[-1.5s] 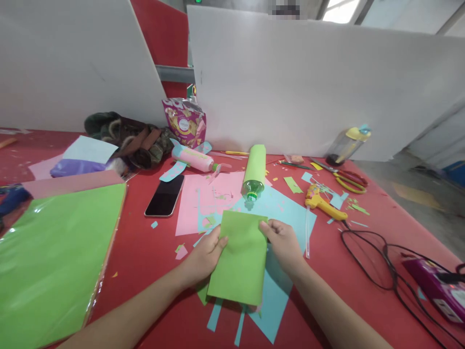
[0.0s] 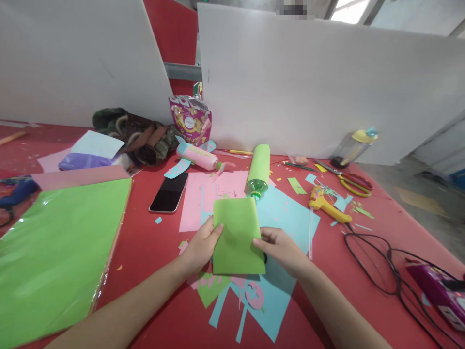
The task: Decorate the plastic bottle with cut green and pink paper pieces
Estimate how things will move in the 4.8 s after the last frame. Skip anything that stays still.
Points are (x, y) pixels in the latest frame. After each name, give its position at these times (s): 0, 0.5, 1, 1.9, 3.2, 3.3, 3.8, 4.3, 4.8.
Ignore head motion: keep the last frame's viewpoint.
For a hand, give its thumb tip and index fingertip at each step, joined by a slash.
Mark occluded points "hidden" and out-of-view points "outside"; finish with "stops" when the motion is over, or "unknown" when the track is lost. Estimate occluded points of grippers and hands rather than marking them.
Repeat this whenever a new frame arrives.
folded green paper sheet: (238, 236) (239, 239) (241, 248) (243, 261) (255, 314) (254, 311) (235, 281) (237, 294) (224, 244)
left hand: (227, 221)/(229, 219) (229, 225)/(234, 221) (234, 231)/(239, 229) (240, 241)/(245, 242) (241, 261)/(233, 275) (239, 259)/(232, 273) (222, 227)/(218, 237) (229, 247)/(232, 261) (210, 220)/(216, 228)
right hand: (250, 242)/(247, 243) (252, 240)/(254, 242) (252, 236)/(252, 235) (266, 221)/(271, 238) (232, 272)/(247, 279) (234, 270)/(248, 277) (243, 255)/(256, 264) (240, 256)/(248, 263) (265, 225)/(267, 236)

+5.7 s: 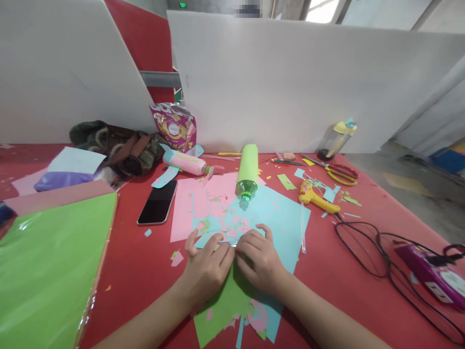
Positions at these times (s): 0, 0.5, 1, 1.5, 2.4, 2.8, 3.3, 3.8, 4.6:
folded green paper sheet: (231, 288) (229, 263) (231, 272) (234, 272) (232, 241) (235, 248) (226, 245) (227, 224) (241, 234)
left hand: (224, 251)/(228, 258) (217, 239)/(220, 240) (220, 244)/(224, 246) (225, 248)/(229, 247) unknown
right hand: (239, 250)/(237, 258) (251, 236)/(249, 242) (241, 243)/(235, 247) (246, 246)/(237, 248) (259, 227)/(253, 232) (251, 234)/(247, 236) (262, 224)/(257, 231) (256, 220)/(260, 208) (259, 223)/(257, 216)

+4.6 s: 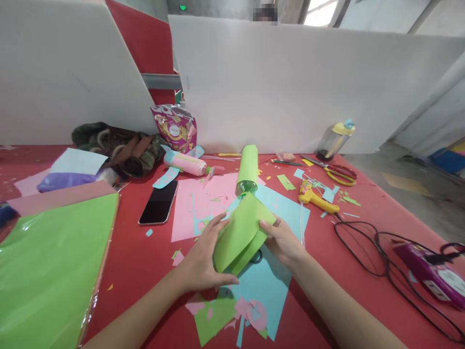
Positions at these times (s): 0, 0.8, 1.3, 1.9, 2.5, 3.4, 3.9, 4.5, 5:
folded green paper sheet: (241, 234) (235, 222) (238, 263) (222, 257) (230, 258) (231, 257) (230, 258) (231, 258) (232, 254)
left hand: (237, 274)/(231, 220) (194, 215)/(197, 210) (211, 226)/(208, 215) (198, 220)/(203, 217) (207, 232)/(211, 230) (231, 252)/(227, 226) (230, 250)/(225, 227) (226, 247)/(226, 227) (223, 245)/(227, 229)
right hand: (259, 222)/(257, 215) (271, 208)/(270, 207) (254, 224)/(253, 225) (251, 227)/(249, 229) (259, 225)/(257, 227) (255, 223)/(251, 228) (259, 222)/(258, 215) (260, 224)/(256, 223) (264, 213)/(255, 205)

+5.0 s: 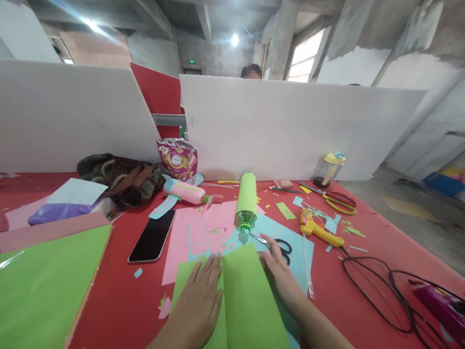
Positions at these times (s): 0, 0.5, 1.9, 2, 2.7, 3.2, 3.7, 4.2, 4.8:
folded green paper sheet: (229, 301) (204, 295) (212, 283) (211, 284) (215, 298) (213, 296) (212, 299) (209, 296) (209, 294)
right hand: (264, 249)/(254, 239) (221, 330)/(213, 305) (229, 289)/(229, 276) (230, 287)/(229, 274) (224, 287)/(230, 266) (222, 286)/(229, 260) (220, 283)/(228, 253) (216, 273)/(222, 253) (226, 298)/(224, 280)

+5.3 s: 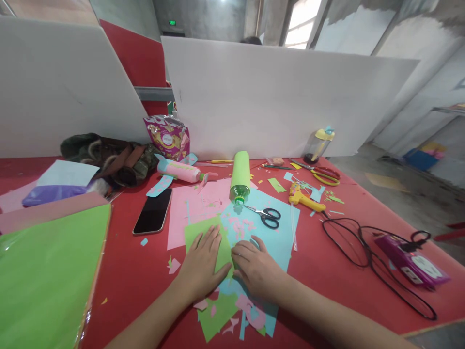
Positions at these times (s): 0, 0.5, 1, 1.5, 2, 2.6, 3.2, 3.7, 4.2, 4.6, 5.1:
folded green paper sheet: (211, 252) (211, 253) (211, 252) (211, 252) (211, 253) (210, 252) (210, 252) (213, 253) (217, 262) (214, 253) (233, 246)
left hand: (228, 261)/(221, 236) (229, 261)/(221, 235) (228, 260)/(222, 235) (229, 261)/(222, 235) (229, 261)/(222, 235) (226, 263)/(221, 235) (228, 260)/(224, 232) (218, 252)/(217, 236) (211, 243)/(210, 233) (191, 229)/(189, 218) (200, 229)/(197, 222)
right hand: (233, 271)/(230, 262) (239, 289)/(234, 278) (243, 297)/(238, 291) (239, 297)/(231, 278) (229, 294)/(227, 264) (217, 268)/(220, 240) (210, 250)/(216, 225) (209, 227)/(204, 216) (212, 229)/(206, 221) (226, 223)/(215, 223) (237, 212)/(229, 211)

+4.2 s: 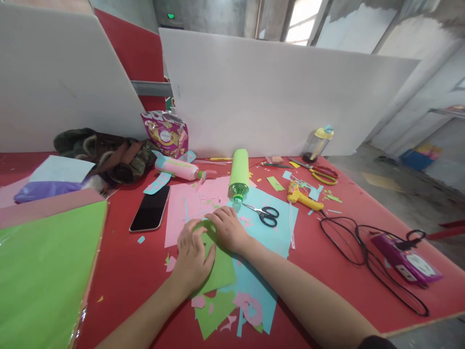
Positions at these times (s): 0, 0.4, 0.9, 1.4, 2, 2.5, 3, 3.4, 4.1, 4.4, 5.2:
folded green paper sheet: (215, 260) (212, 251) (232, 244) (228, 245) (234, 265) (233, 274) stops
left hand: (209, 242)/(209, 232) (189, 226)/(187, 216) (198, 227)/(195, 220) (195, 224)/(194, 225) (199, 229)/(201, 230) (229, 269)/(232, 242) (230, 267)/(227, 233) (230, 257)/(225, 232) (230, 256)/(225, 233) (230, 256)/(226, 228) (227, 252)/(225, 227)
right hand: (210, 227)/(204, 218) (225, 221)/(214, 221) (236, 210)/(228, 209) unknown

